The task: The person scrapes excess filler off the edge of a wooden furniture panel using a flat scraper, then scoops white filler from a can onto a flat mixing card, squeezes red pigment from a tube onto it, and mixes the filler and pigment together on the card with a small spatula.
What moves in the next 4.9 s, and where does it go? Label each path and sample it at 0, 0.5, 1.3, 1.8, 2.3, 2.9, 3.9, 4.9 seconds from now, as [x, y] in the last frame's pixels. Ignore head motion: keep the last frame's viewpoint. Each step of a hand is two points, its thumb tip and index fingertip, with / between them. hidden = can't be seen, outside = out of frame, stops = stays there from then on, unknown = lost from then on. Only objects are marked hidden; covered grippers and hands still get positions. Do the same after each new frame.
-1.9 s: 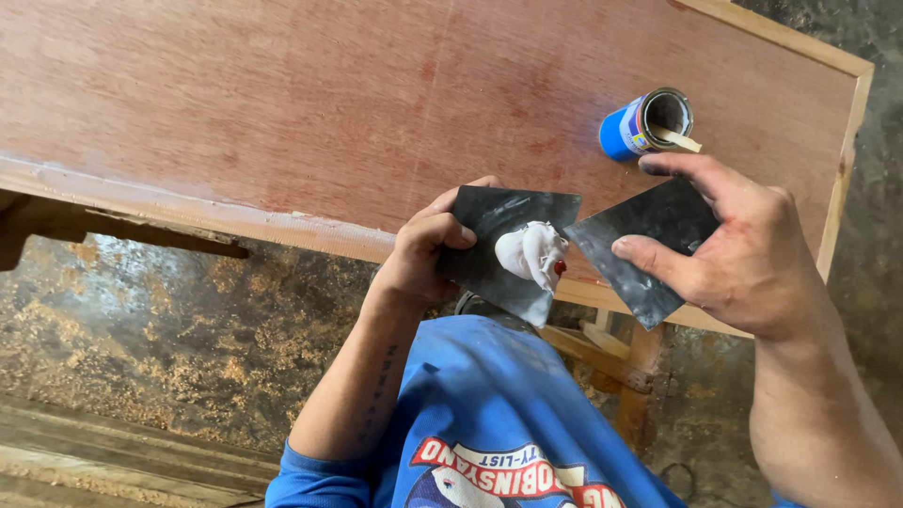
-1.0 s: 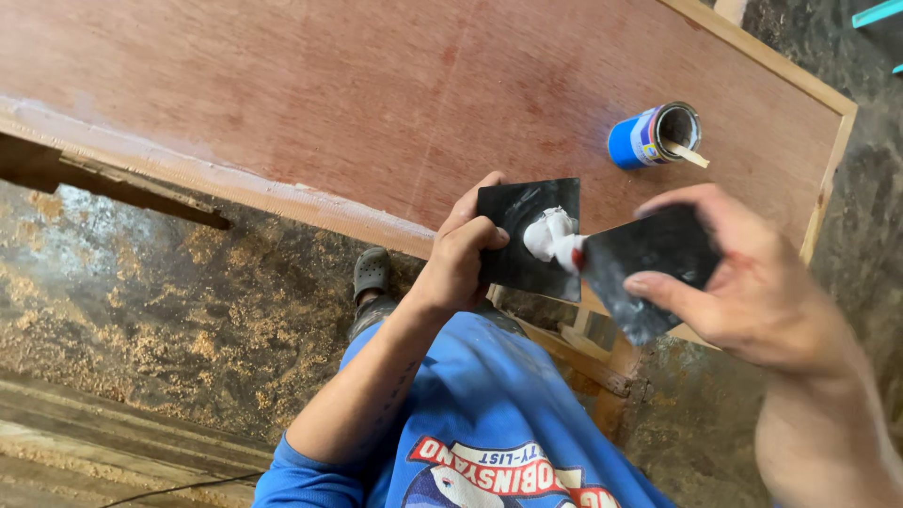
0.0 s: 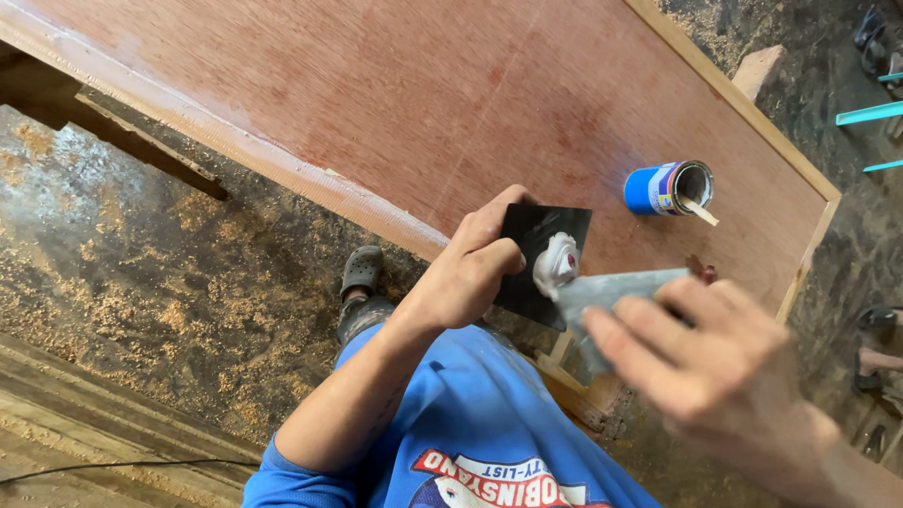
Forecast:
dark metal mixing card with filler: [539, 262] [541, 259] [542, 275] [550, 276] [543, 276] [552, 267] [559, 270] [556, 285]
dark flat metal scraper: [621, 308] [602, 305] [615, 326] [620, 332] [614, 327] [655, 287] [634, 310] [645, 285]
left hand: [520, 257]/[531, 230] [516, 251]/[528, 229] [518, 268]/[534, 242] [528, 265]/[537, 243] [519, 267]/[533, 245] [531, 253]/[544, 235] [531, 257]/[553, 233] [528, 270]/[556, 247]
right hand: [622, 346]/[597, 304] [631, 339]/[599, 293] [642, 365]/[601, 310] [649, 372]/[611, 314] [649, 367]/[603, 316] [656, 337]/[624, 290] [657, 342]/[622, 297] [648, 329]/[629, 284]

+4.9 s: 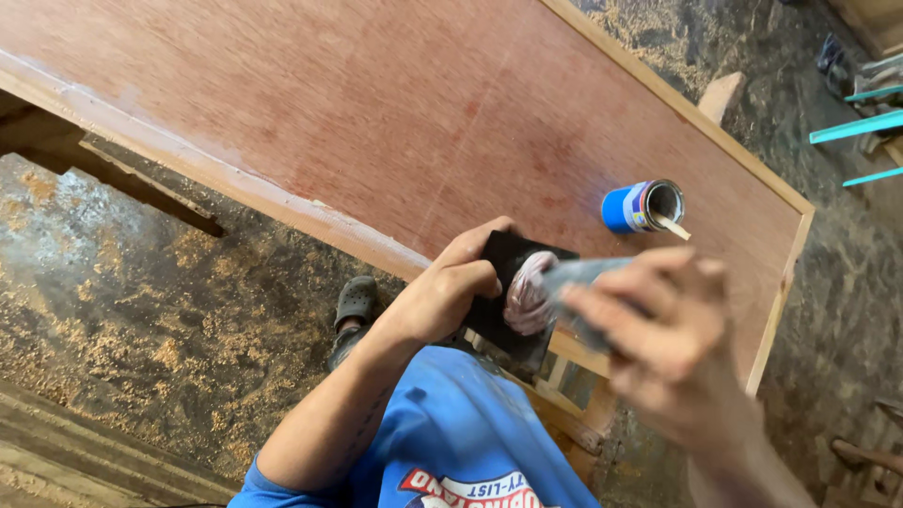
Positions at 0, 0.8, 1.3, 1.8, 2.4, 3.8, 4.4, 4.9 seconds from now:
dark metal mixing card with filler: [518, 298] [510, 287] [509, 279] [514, 289] [511, 292] [524, 281] [528, 285] [516, 265]
dark flat metal scraper: [595, 294] [613, 288] [606, 297] [575, 330] [584, 314] [617, 342] [590, 329] [614, 324]
left hand: [491, 285]/[517, 263] [486, 276]/[508, 253] [478, 267]/[507, 238] [485, 280]/[518, 246] [487, 277]/[515, 243] [477, 251]/[527, 226] [485, 258]/[532, 238] [479, 248]/[515, 219]
right hand: [603, 334]/[578, 293] [597, 318]/[572, 292] [607, 315]/[584, 286] [604, 353]/[559, 309] [620, 354]/[569, 302] [590, 373]/[592, 335] [594, 309]/[591, 284] [624, 312]/[638, 308]

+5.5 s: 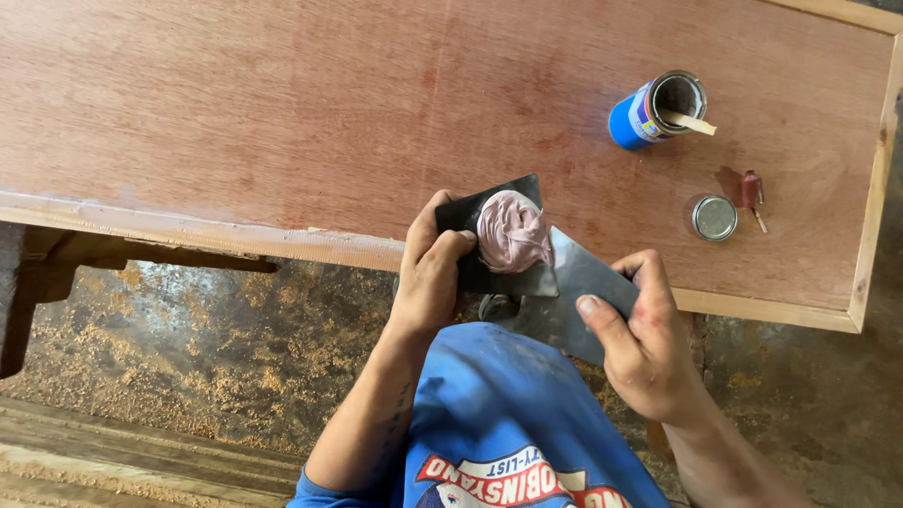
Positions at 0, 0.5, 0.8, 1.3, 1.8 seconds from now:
dark metal mixing card with filler: [498, 238] [492, 268] [496, 310] [500, 312] [518, 289]
dark flat metal scraper: [584, 299] [650, 284] [634, 270] [621, 301] [614, 328]
left hand: [468, 237]/[475, 222] [457, 246]/[473, 231] [468, 285]/[497, 269] [470, 281]/[507, 268] [490, 264]/[505, 258]
right hand: [590, 299]/[610, 289] [651, 267]/[664, 243] [623, 259]/[638, 221] [603, 295]/[613, 263] [593, 316]/[593, 291]

